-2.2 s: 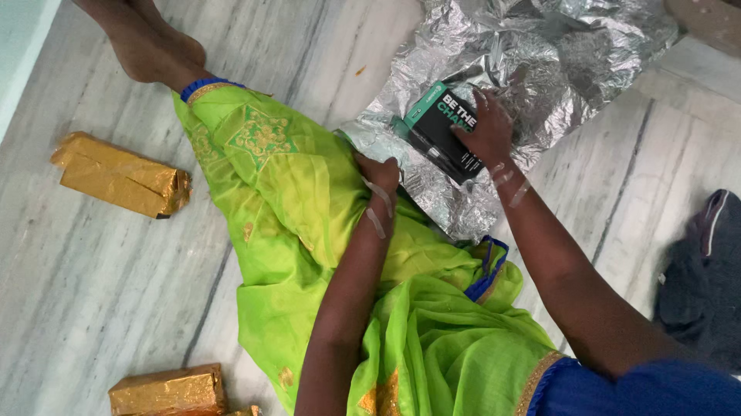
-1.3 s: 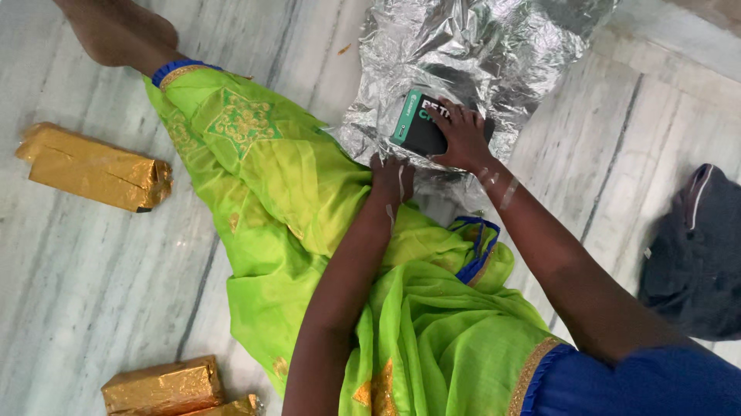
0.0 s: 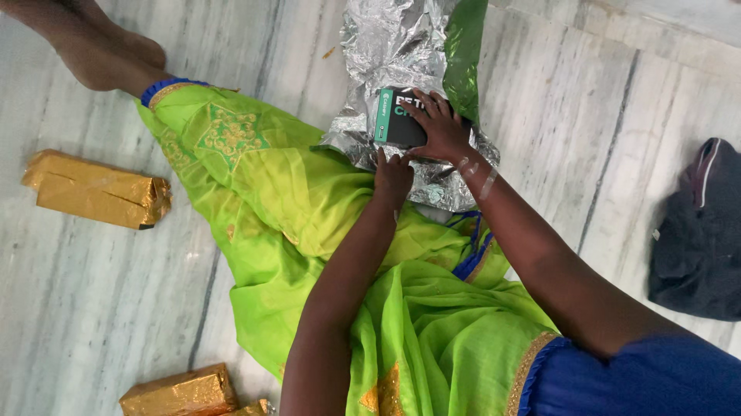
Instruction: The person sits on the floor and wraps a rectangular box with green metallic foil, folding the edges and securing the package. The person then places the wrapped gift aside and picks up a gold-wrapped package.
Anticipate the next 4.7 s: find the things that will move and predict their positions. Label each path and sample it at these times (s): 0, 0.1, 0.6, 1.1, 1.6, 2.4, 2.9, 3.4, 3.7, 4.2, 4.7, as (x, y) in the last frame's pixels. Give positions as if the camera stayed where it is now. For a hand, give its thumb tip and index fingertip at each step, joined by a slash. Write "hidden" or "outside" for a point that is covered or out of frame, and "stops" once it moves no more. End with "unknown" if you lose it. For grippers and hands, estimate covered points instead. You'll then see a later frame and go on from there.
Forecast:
green and silver foil sheet: (411, 87) (409, 82) (431, 76) (435, 78) (431, 77) (428, 72) (443, 66) (439, 68) (426, 73) (415, 80) (433, 76)
left hand: (409, 174)/(406, 171) (404, 179)/(404, 176) (408, 186)/(409, 179) (402, 186)/(399, 182) (409, 174)/(405, 156) (396, 138)/(392, 118) (359, 122)/(363, 111) (373, 112)/(380, 97) (401, 150)/(415, 133) (408, 136)/(414, 126) (409, 134)/(414, 127)
right hand: (408, 159)/(402, 104) (408, 158)/(404, 104) (411, 157)/(409, 99) (413, 158)/(411, 100) (425, 131)/(427, 105) (464, 137)/(459, 117) (472, 129)/(470, 119) (469, 129)/(472, 123) (471, 129)/(473, 122) (431, 154)/(432, 134) (436, 163)/(432, 125)

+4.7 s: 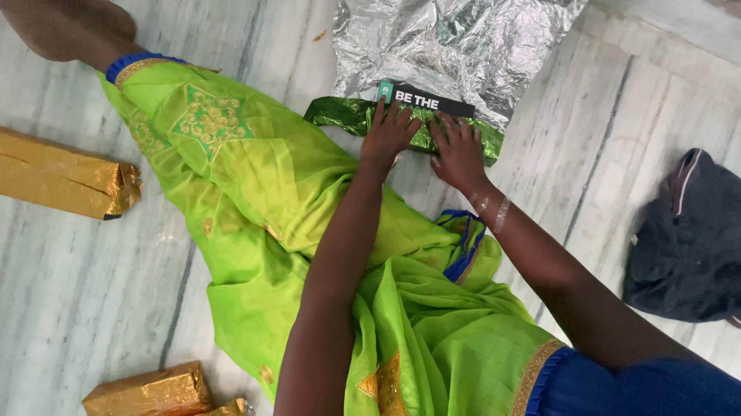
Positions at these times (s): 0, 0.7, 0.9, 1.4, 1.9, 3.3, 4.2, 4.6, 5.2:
green and silver foil sheet: (434, 69) (415, 64) (424, 64) (433, 67) (434, 88) (440, 76) (427, 91) (449, 96) (450, 99)
left hand: (406, 128)/(411, 121) (409, 119)/(423, 105) (408, 115)/(421, 100) (408, 104)/(415, 94) (392, 151)/(395, 139) (387, 155)/(394, 130) (392, 159)/(384, 127) (411, 157)/(401, 135) (342, 122)/(333, 103)
right hand: (433, 159)/(431, 120) (429, 157)/(433, 113) (427, 154)/(431, 113) (430, 156)/(434, 112) (437, 179)/(429, 136) (442, 167)/(441, 134) (459, 147)/(463, 124) (473, 150)/(484, 132) (477, 150)/(482, 139)

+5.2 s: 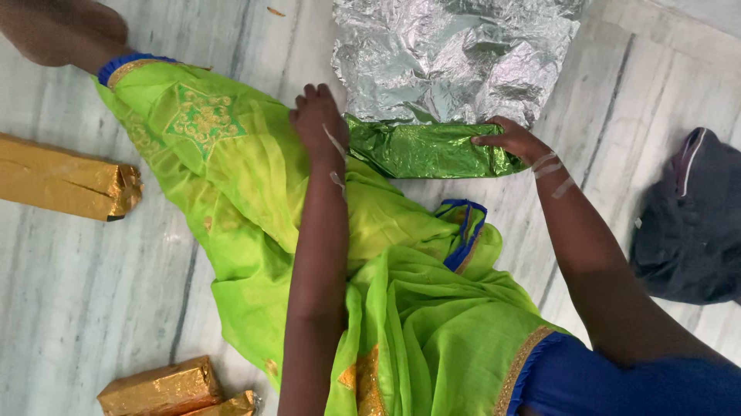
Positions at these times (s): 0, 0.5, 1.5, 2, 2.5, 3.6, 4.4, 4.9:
green and silver foil sheet: (446, 90) (445, 87) (441, 79) (442, 74) (447, 72) (449, 138) (458, 138) (457, 132)
left hand: (335, 119)/(325, 100) (420, 152)/(435, 133) (408, 179)/(434, 132) (418, 172)/(431, 122) (432, 161)/(435, 113) (413, 158)/(400, 147) (349, 105)/(345, 89) (421, 145)/(448, 118)
right hand: (476, 141)/(481, 129) (473, 141)/(485, 124) (444, 184)/(438, 149) (438, 182)/(439, 137) (455, 159)/(445, 125) (451, 169)/(443, 137) (435, 187)/(431, 151) (436, 185)/(433, 145)

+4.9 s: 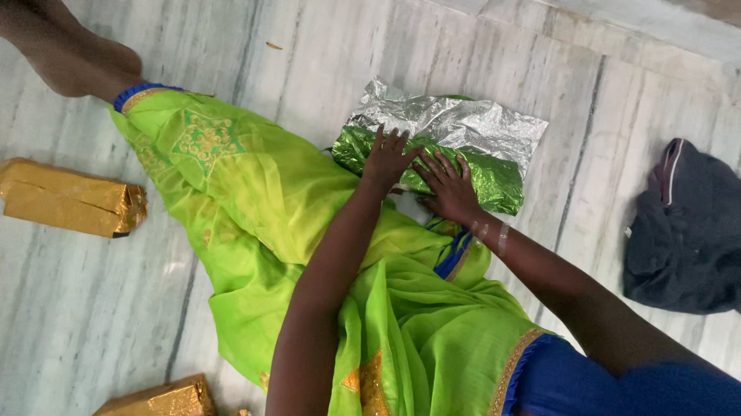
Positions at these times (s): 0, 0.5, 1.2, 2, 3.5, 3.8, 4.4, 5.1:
green and silver foil sheet: (438, 153) (434, 153) (434, 155) (430, 157) (417, 155) (419, 157) (419, 139) (406, 118)
left hand: (405, 166)/(428, 140) (397, 198)/(410, 152) (388, 158)/(381, 148) (350, 137)/(350, 138) (376, 136)/(348, 125) (378, 147)/(360, 142) (375, 129)/(372, 105) (400, 151)/(386, 148)
right hand: (420, 203)/(415, 165) (422, 207)/(415, 164) (422, 182)/(420, 146) (419, 184)/(421, 149) (405, 145)/(410, 124) (404, 149)/(407, 126) (418, 144)/(437, 124) (397, 172)/(404, 135)

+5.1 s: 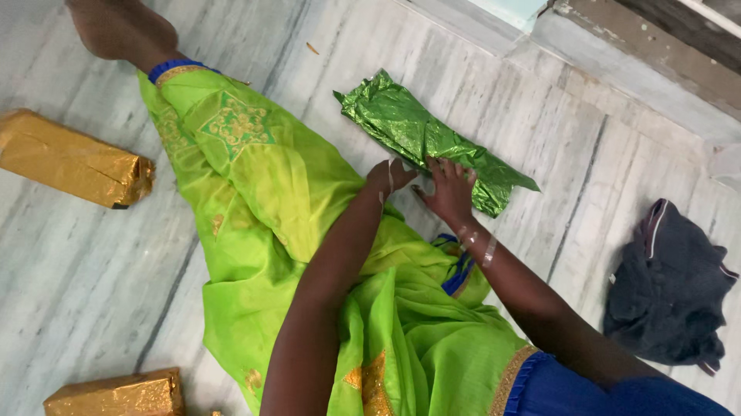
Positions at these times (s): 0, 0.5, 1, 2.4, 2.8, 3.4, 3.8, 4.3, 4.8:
left hand: (418, 173)/(402, 168) (426, 180)/(412, 181) (432, 176)/(428, 167) (426, 187)/(432, 149) (435, 203)/(436, 198) (426, 187)/(422, 186) (438, 197)/(420, 198) (422, 210)/(417, 210) (415, 162)/(415, 158)
right hand: (416, 191)/(430, 158) (479, 139)/(489, 127) (445, 174)/(445, 168) (435, 123)/(430, 109) (422, 87)/(415, 80) (419, 139)/(423, 116) (420, 139)/(425, 116) (418, 140)/(424, 118) (414, 149)/(424, 117)

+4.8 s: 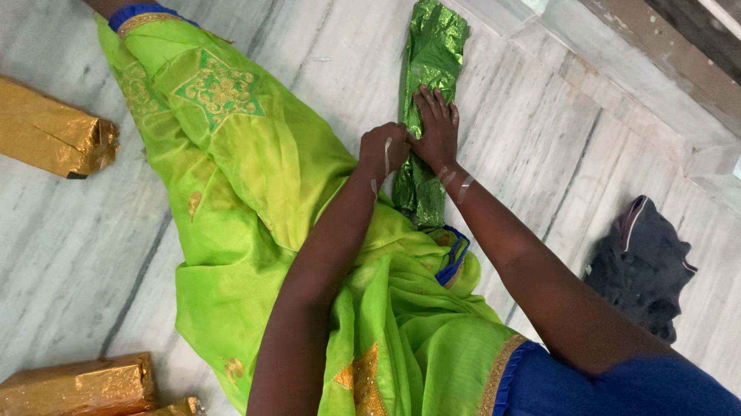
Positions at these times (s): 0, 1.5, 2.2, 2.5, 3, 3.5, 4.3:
left hand: (405, 144)/(405, 139) (421, 135)/(421, 131) (405, 115)/(404, 114) (407, 114)/(405, 112) (401, 113)/(399, 118) (401, 117)/(392, 122) (399, 128)/(391, 131)
right hand: (403, 128)/(416, 94) (416, 114)/(423, 88) (401, 128)/(425, 81) (400, 131)/(425, 80) (421, 113)/(418, 100) (415, 114)/(414, 110) (417, 111)/(421, 99)

